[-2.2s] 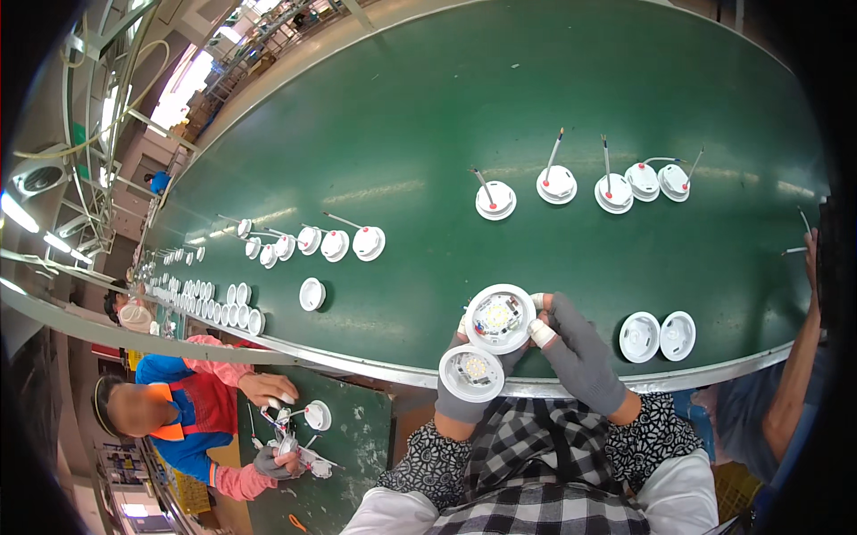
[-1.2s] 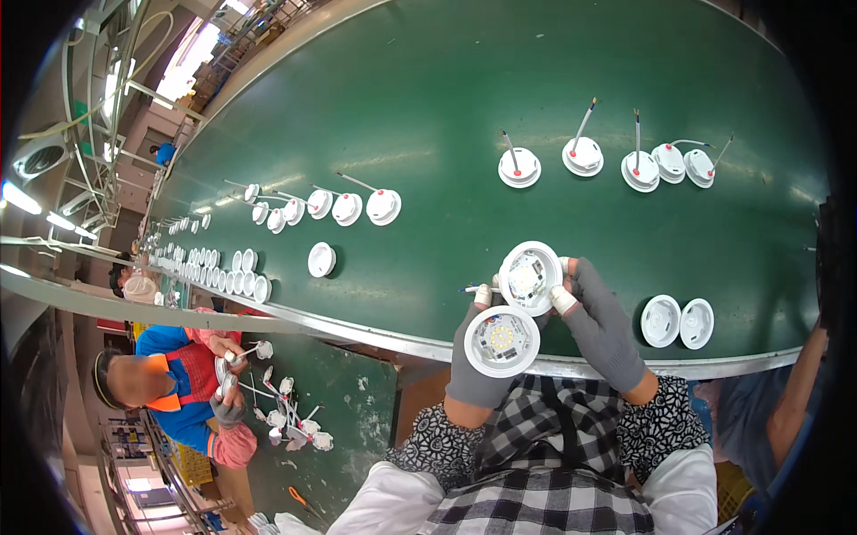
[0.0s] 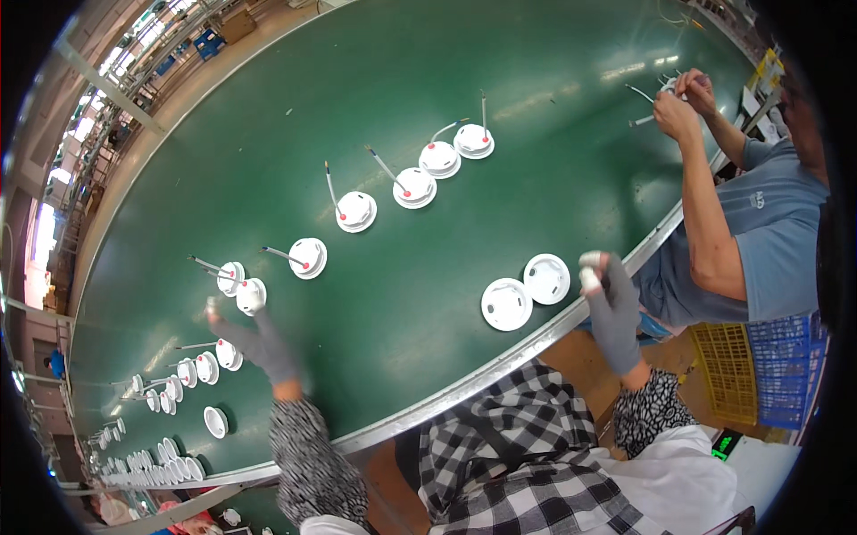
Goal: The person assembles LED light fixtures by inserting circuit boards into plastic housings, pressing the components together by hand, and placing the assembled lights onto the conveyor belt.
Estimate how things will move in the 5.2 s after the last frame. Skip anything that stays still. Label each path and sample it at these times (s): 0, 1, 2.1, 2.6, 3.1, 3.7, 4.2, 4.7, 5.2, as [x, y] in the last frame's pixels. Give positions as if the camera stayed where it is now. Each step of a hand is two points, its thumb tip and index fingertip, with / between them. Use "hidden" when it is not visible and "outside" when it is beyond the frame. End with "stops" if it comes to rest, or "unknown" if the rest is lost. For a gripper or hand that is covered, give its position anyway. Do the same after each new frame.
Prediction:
LED circuit board with cable: hidden hidden outside outside outside [397, 443] [418, 381] [433, 354] [452, 371]
left hand: [265, 296]/[234, 290] outside outside outside outside [400, 482]/[411, 480] [380, 467]/[366, 466] [344, 489]/[362, 487] [392, 485]/[409, 495]
right hand: [577, 281]/[575, 263] [376, 356]/[369, 350] [373, 377]/[370, 376] [355, 461]/[345, 460] [352, 497]/[329, 479] [387, 454]/[399, 457] [411, 379]/[420, 390] [425, 360]/[440, 370] [450, 359]/[445, 350]

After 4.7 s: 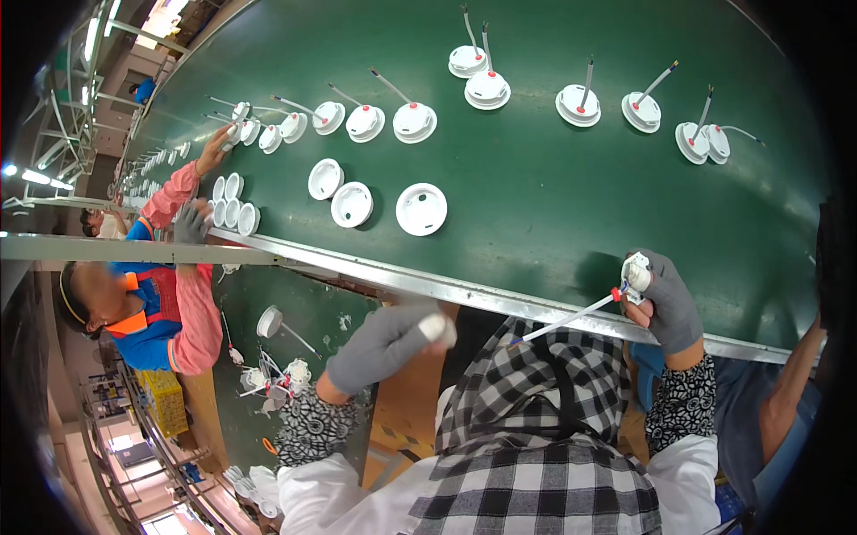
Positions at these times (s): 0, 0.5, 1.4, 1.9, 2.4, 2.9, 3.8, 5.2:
round white plastic housing: [422, 209] [422, 209] [548, 309] [570, 349] [464, 300] [458, 310] [468, 318] [498, 357]
LED circuit board with cable: [636, 274] [636, 302] [613, 282] [623, 279] [649, 353] [576, 368] [471, 331] [506, 367]
left hand: [444, 336]/[451, 345] [488, 364]/[483, 385] [577, 357]/[539, 271] [567, 395]/[559, 305] [503, 323]/[429, 277] [479, 318]/[419, 291] [489, 336]/[436, 294] [461, 376]/[476, 362]
right hand: [628, 273]/[626, 293] [633, 292]/[629, 280] [604, 282]/[594, 279] [614, 295]/[597, 282] [613, 373]/[622, 360] [545, 380]/[553, 357] [479, 365]/[492, 288] [506, 411]/[526, 312]

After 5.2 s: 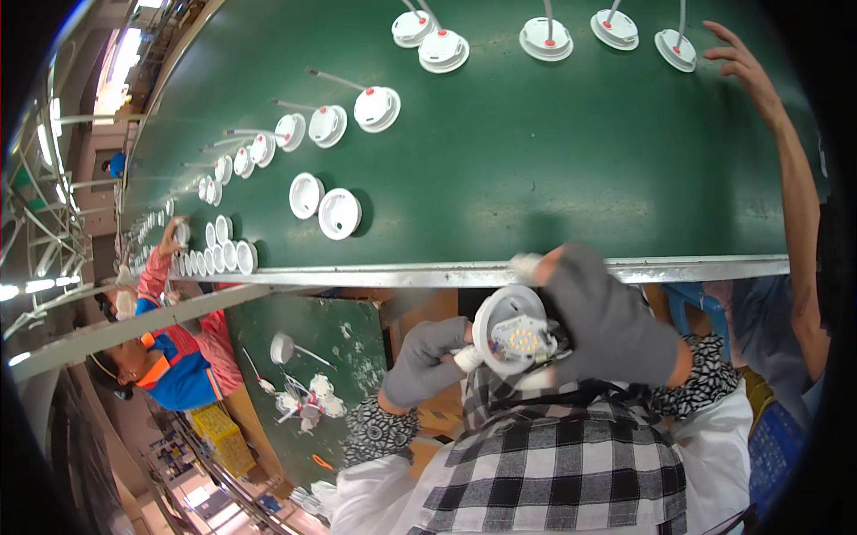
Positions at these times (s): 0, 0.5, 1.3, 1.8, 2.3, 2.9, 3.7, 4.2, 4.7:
round white plastic housing: [512, 330] [560, 389] [560, 369] [529, 383] [531, 392] [513, 376] [508, 348] [513, 351] [516, 355]
LED circuit board with cable: [522, 340] hidden hidden [542, 383] [536, 392] [527, 372] [513, 346] [515, 348] [517, 356]
left hand: [478, 359]/[491, 340] [521, 400]/[517, 411] [539, 397]/[507, 352] [550, 423]/[534, 339] [538, 457]/[540, 348] [523, 379]/[523, 331] [530, 398]/[516, 309] [548, 397]/[519, 314] [558, 392]/[514, 318]
right hand: [531, 388]/[528, 275] [565, 420]/[552, 364] [546, 407]/[552, 349] [576, 403]/[558, 375] [579, 411]/[562, 405] [544, 375]/[522, 375] [523, 348]/[511, 325] [520, 352]/[520, 346] [519, 348]/[510, 332]

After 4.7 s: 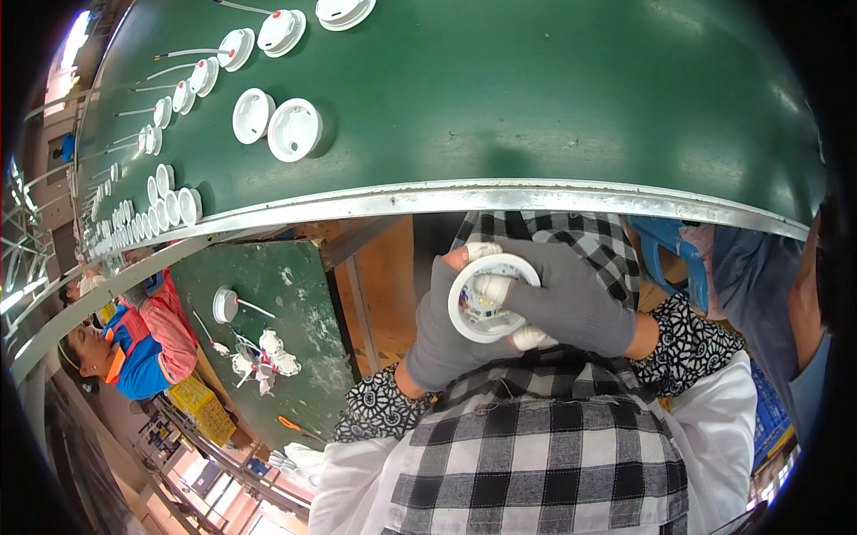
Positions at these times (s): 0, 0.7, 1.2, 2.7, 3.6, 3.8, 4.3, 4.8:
round white plastic housing: [493, 298] [490, 291] [540, 273] outside stops
LED circuit board with cable: [490, 300] [489, 281] [530, 253] hidden hidden hidden hidden hidden
white LED light with cable: [225, 305] [225, 305] [225, 305] [226, 275] [434, 242] [457, 242] [459, 230] [461, 225]
left hand: [541, 344]/[485, 253] [533, 335]/[481, 237] [553, 306]/[512, 183] [226, 256]/[208, 271] [471, 283]/[397, 182] [498, 292]/[421, 190] [509, 269]/[434, 186] [507, 258]/[433, 186]
right hand: [494, 289]/[480, 271] [488, 293]/[484, 267] [538, 261]/[512, 234] [542, 135]/[527, 118] [463, 240]/[451, 239] [488, 236]/[463, 233] [492, 203]/[462, 206] [492, 190]/[466, 203]

